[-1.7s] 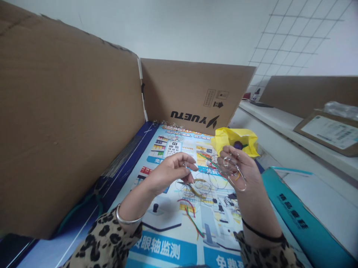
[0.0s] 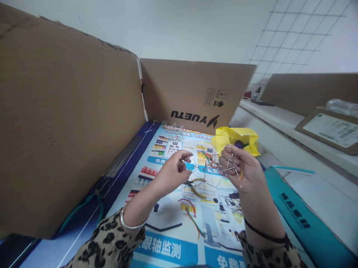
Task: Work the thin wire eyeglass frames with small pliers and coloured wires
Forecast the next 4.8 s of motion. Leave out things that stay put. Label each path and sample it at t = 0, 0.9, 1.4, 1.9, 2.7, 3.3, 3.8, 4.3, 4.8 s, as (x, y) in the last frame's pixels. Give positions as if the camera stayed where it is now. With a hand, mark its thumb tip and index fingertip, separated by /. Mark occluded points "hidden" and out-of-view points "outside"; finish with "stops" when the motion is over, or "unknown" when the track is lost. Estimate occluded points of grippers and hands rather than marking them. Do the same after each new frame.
thin silver wire frame structure: (210, 170) (211, 168) (213, 167) (213, 167) (209, 169) (194, 173) (185, 172) (187, 171) (189, 169)
left hand: (190, 172)/(193, 156) (190, 168)/(188, 160) (187, 163)/(188, 161) (187, 164)/(186, 161) (187, 161)/(186, 165) (184, 161)/(183, 165) (175, 166)/(177, 170) (174, 169)/(175, 169) (172, 171)/(182, 170)
right hand: (229, 148)/(236, 156) (234, 148)/(240, 155) (235, 149)/(242, 157) (235, 148)/(243, 157) (230, 153)/(239, 163) (198, 164)/(202, 169) (193, 160)/(196, 164) (197, 159)/(200, 163) (200, 158)/(204, 160)

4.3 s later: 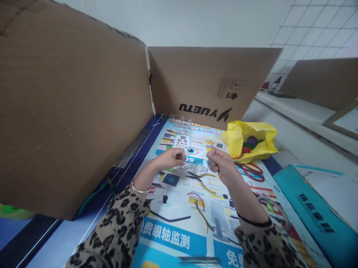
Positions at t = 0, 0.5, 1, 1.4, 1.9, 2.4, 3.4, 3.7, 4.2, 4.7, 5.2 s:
thin silver wire frame structure: (196, 165) (199, 164) (199, 164) (199, 167) (199, 171) (197, 176) (195, 177) (192, 175) (186, 172) stops
left hand: (183, 163)/(184, 163) (181, 165)/(191, 164) (187, 165)/(189, 168) (187, 166)/(189, 167) (187, 166)/(188, 167) (185, 168)/(184, 168) (181, 173)/(185, 167) (179, 172)/(183, 168) (178, 172)/(180, 175) (180, 173)/(183, 175) (183, 175)/(186, 175)
right hand: (208, 153)/(211, 158) (212, 153)/(215, 156) (212, 153)/(216, 155) (215, 155)/(218, 159) (215, 161)/(218, 167) (214, 166)/(218, 172) (215, 168)/(216, 173) (212, 173)/(212, 178) (204, 181)/(203, 185) (201, 183)/(201, 187) (201, 183)/(201, 188)

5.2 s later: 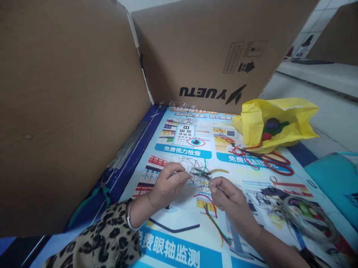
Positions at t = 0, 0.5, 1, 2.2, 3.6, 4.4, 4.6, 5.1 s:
thin silver wire frame structure: (193, 173) (193, 175) (193, 175) (196, 178) (196, 183) (191, 189) stops
left hand: (187, 177)/(190, 177) (187, 182)/(193, 182) (186, 182)/(193, 183) (184, 174)/(187, 174) (181, 163)/(181, 167) (179, 162)/(179, 166) stops
right hand: (211, 186)/(212, 191) (210, 188)/(212, 193) (209, 189)/(212, 197) (208, 191)/(212, 200) (205, 206)/(208, 215) (203, 215)/(206, 223) stops

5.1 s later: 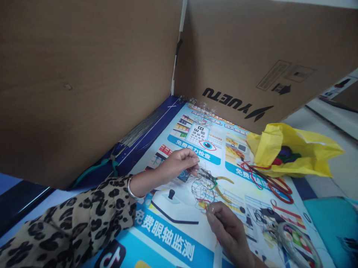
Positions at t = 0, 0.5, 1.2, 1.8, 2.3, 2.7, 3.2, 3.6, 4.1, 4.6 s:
left hand: (200, 159)/(196, 162) (198, 159)/(196, 163) (196, 160)/(196, 162) (196, 161)/(195, 161) stops
right hand: (210, 214)/(210, 222) (209, 214)/(209, 222) (207, 216)/(208, 223) (207, 216)/(208, 223) (206, 216)/(208, 223) (206, 216)/(208, 223) (206, 215)/(207, 222) (206, 216)/(208, 223) (217, 210)/(217, 220) (238, 202)/(238, 214)

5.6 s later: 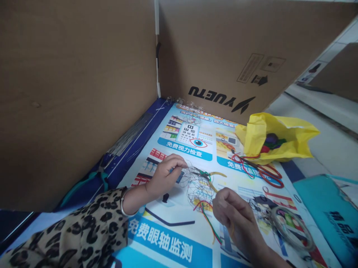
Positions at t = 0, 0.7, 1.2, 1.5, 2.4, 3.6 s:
left hand: (180, 166)/(187, 169) (190, 177)/(188, 165) (187, 176)/(188, 164) (187, 175)/(189, 163) stops
right hand: (221, 198)/(222, 211) (216, 203)/(217, 214) (221, 203)/(223, 214) (226, 196)/(228, 209) (236, 182)/(242, 197) (237, 181)/(243, 196)

